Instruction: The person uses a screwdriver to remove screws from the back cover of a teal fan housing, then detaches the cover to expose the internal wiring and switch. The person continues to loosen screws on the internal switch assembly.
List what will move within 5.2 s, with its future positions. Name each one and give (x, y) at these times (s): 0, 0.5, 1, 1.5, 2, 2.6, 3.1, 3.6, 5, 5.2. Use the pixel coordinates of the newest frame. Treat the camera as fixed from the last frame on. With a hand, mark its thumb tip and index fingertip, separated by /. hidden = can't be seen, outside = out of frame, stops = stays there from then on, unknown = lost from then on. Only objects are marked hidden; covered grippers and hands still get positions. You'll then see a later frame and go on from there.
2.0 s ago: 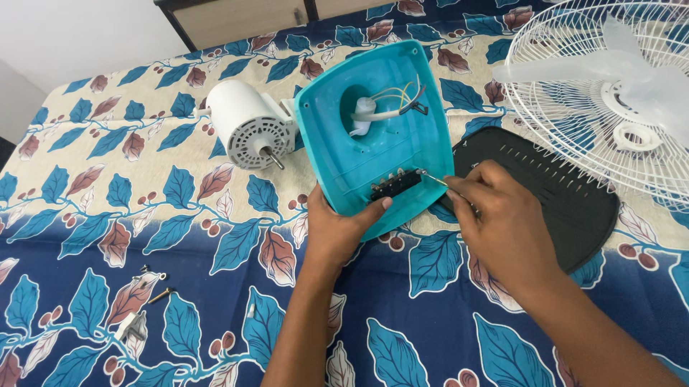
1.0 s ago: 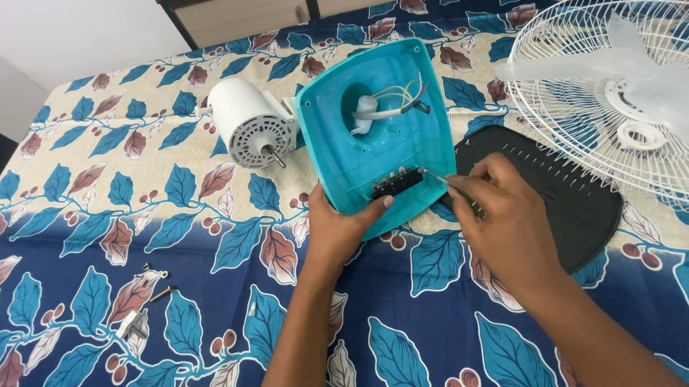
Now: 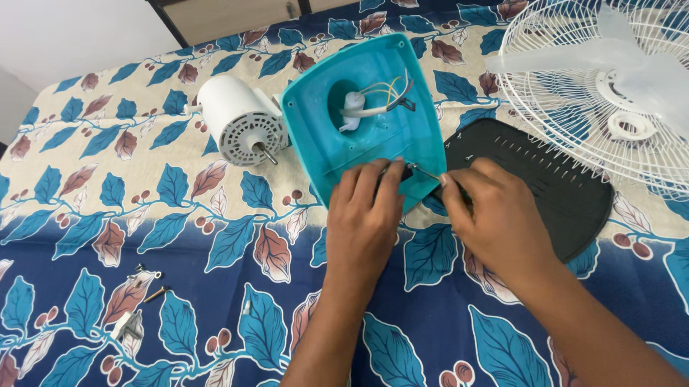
teal fan housing with attached white motor: (363, 129) (359, 128) (358, 129) (358, 129) (361, 134) (359, 132) (360, 133) (361, 132) (370, 141) (373, 142)
green-handled screwdriver: (446, 184) (443, 180) (442, 184) (451, 173) (439, 172) (434, 166) (511, 175) (529, 182) (435, 218) (432, 219)
black switch assembly: (394, 173) (394, 176) (393, 176) (396, 176) (396, 174) (392, 175) (392, 174) (392, 176) (396, 189) (399, 190)
small silver screw: (411, 166) hidden hidden hidden (411, 170) (410, 168) (466, 181) (514, 192) (527, 202) (527, 202)
left hand: (397, 212)/(397, 167) (387, 226)/(390, 171) (384, 221)/(389, 172) (385, 218)/(389, 171) (389, 217)/(393, 168) (389, 223)/(390, 170) (388, 237)/(387, 170) (386, 223)/(388, 168) (370, 187)/(375, 155) (337, 179)/(297, 164)
right hand: (444, 184)/(443, 179) (442, 190)/(444, 173) (442, 192)/(435, 174) (442, 179)/(451, 172) (411, 182)/(428, 177) (414, 175)/(425, 172) (504, 185)/(511, 176) (524, 195)/(532, 184) (419, 227)/(404, 176) (419, 229)/(405, 185)

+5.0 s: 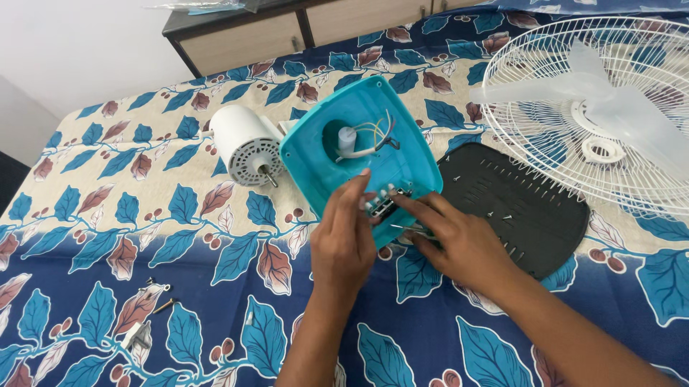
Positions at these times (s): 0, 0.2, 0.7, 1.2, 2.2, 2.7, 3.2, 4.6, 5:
teal fan housing with attached white motor: (362, 161) (365, 163) (359, 164) (356, 168) (362, 192) (362, 192) (362, 192) (353, 165) (352, 167)
green-handled screwdriver: (423, 232) (420, 233) (397, 199) (387, 204) (460, 194) (458, 229) (419, 225) (395, 220) (393, 217)
black switch assembly: (385, 205) (389, 206) (381, 207) (374, 204) (387, 241) (387, 241) (382, 232) (374, 210) (373, 205)
left hand: (361, 204)/(364, 175) (331, 196)/(294, 183) (327, 189)/(324, 180) (321, 192)/(319, 183) (237, 182)/(269, 154) (214, 225)/(246, 193) (284, 216)/(288, 194) (337, 221)/(326, 201) (341, 222)/(326, 201)
right hand: (409, 240)/(393, 193) (409, 243)/(394, 201) (399, 212)/(388, 195) (396, 213)/(389, 201) (477, 149)/(433, 151) (470, 187)/(427, 180) (393, 226)/(391, 204) (388, 222)/(375, 202) (386, 218)/(371, 197)

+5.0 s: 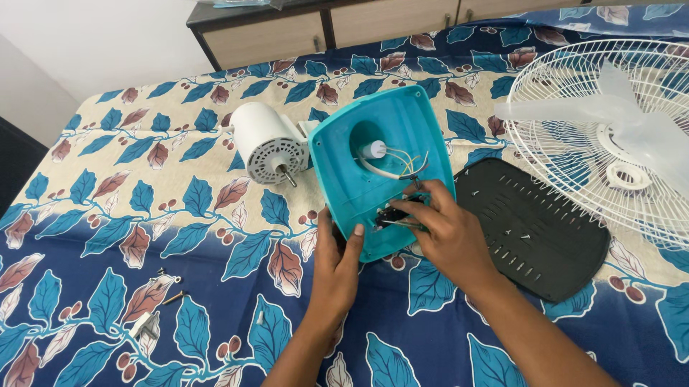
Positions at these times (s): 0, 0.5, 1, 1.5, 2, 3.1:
green-handled screwdriver: (415, 225) (421, 225) (449, 206) (439, 212) (439, 212) (472, 214)
left hand: (362, 226)/(348, 203) (375, 234)/(346, 202) (371, 230)/(343, 202) (374, 232)/(342, 198) (371, 229)/(343, 197) (370, 228)/(342, 200)
right hand: (408, 225)/(394, 203) (407, 225)/(397, 203) (415, 215)/(418, 184) (422, 214)/(424, 192) (422, 215)/(423, 195) (446, 236)/(446, 197)

